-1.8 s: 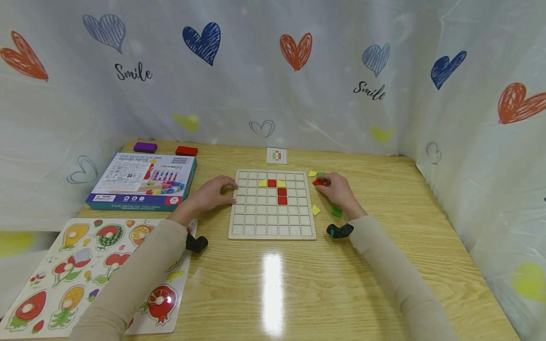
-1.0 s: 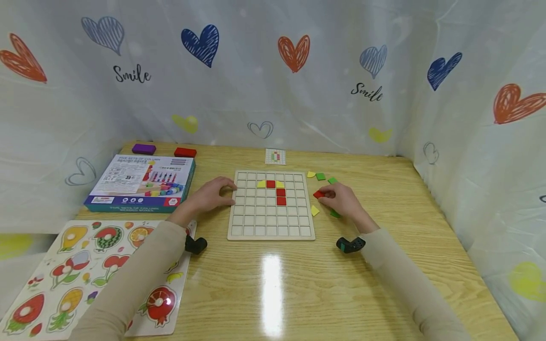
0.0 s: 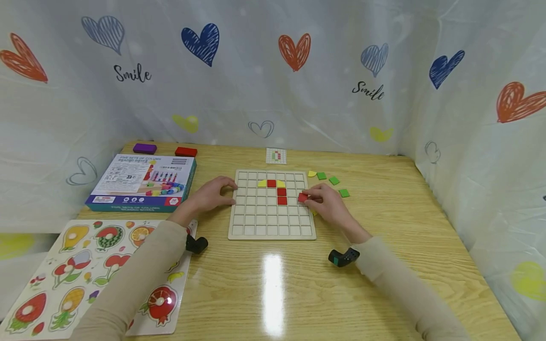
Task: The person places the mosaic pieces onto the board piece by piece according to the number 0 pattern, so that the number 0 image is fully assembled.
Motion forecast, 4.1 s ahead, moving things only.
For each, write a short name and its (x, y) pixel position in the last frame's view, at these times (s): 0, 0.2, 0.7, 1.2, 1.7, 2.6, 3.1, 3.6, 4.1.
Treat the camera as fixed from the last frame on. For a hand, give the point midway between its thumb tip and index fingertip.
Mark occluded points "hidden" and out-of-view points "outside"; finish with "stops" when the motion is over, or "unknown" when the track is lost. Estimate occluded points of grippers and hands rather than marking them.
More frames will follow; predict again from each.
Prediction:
red square tile: (303, 198) (294, 205) (284, 209) stops
right hand: (302, 197) (294, 203) (284, 208) (282, 209) (282, 210) (317, 182) (311, 186) (311, 204) (313, 210)

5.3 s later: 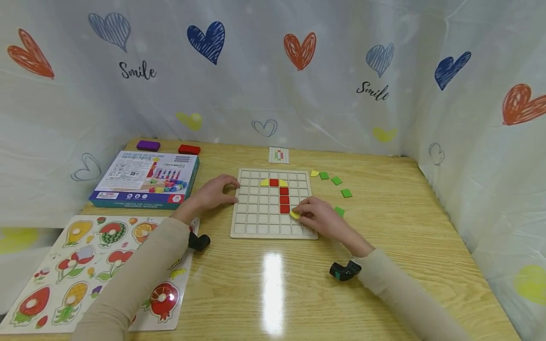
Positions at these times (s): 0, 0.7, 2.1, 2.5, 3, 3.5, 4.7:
yellow quarter-circle tile: (294, 215) (287, 220) stops
right hand: (294, 216) (286, 220) (281, 220) (281, 219) (299, 206) (327, 194) (330, 216)

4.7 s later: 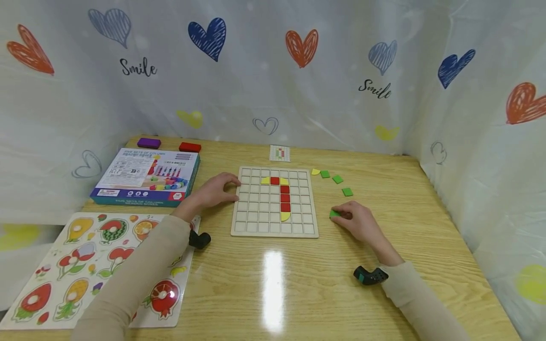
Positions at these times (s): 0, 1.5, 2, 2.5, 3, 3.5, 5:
green square tile: (334, 214) (309, 205) (281, 215) (275, 217) stops
right hand: (331, 214) (308, 206) (280, 215) (275, 217) (274, 217) (273, 218) (319, 172)

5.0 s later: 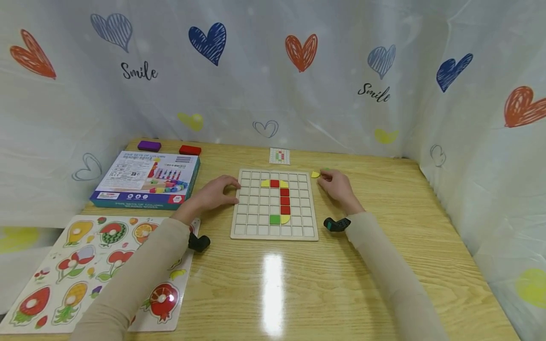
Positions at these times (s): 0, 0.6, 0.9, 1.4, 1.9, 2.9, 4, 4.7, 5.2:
yellow quarter-circle tile: (315, 174) (314, 177) (314, 183) (315, 193) (316, 194) (282, 206) (264, 218) stops
right hand: (318, 174) (312, 178) (315, 183) (315, 194) (314, 195) (279, 208) (260, 219) (261, 219) (290, 203)

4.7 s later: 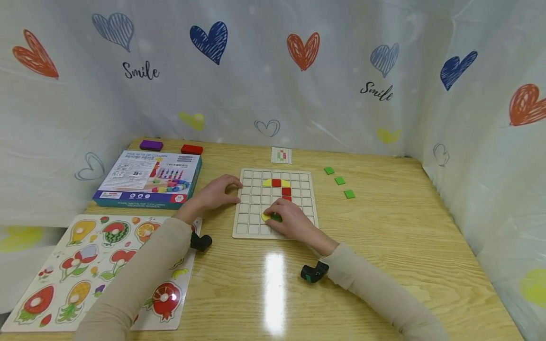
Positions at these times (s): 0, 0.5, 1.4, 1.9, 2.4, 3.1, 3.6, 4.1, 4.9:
green square tile: (349, 194) (349, 194) (349, 194) (350, 193) (350, 193) (346, 193) (322, 188) (285, 189) (273, 190)
right hand: (263, 219) (292, 202) (347, 192) (347, 193) (347, 193) (342, 192) (320, 189) (285, 187) (270, 189)

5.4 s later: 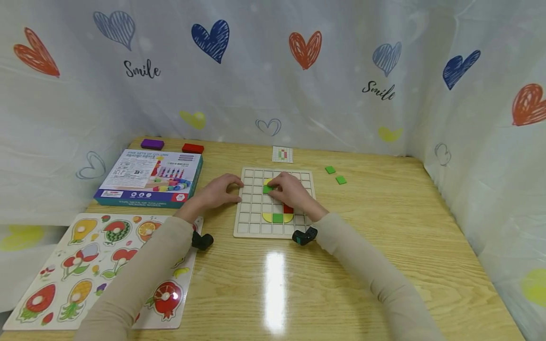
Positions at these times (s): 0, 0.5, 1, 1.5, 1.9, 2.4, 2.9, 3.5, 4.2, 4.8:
green square tile: (341, 180) (341, 180) (341, 180) (341, 180) (341, 180) (341, 180) (343, 184) (340, 185) (312, 188) (281, 199)
right hand: (266, 189) (267, 190) (289, 184) (347, 180) (345, 182) (340, 180) (344, 182) (338, 185) (311, 189) (281, 197)

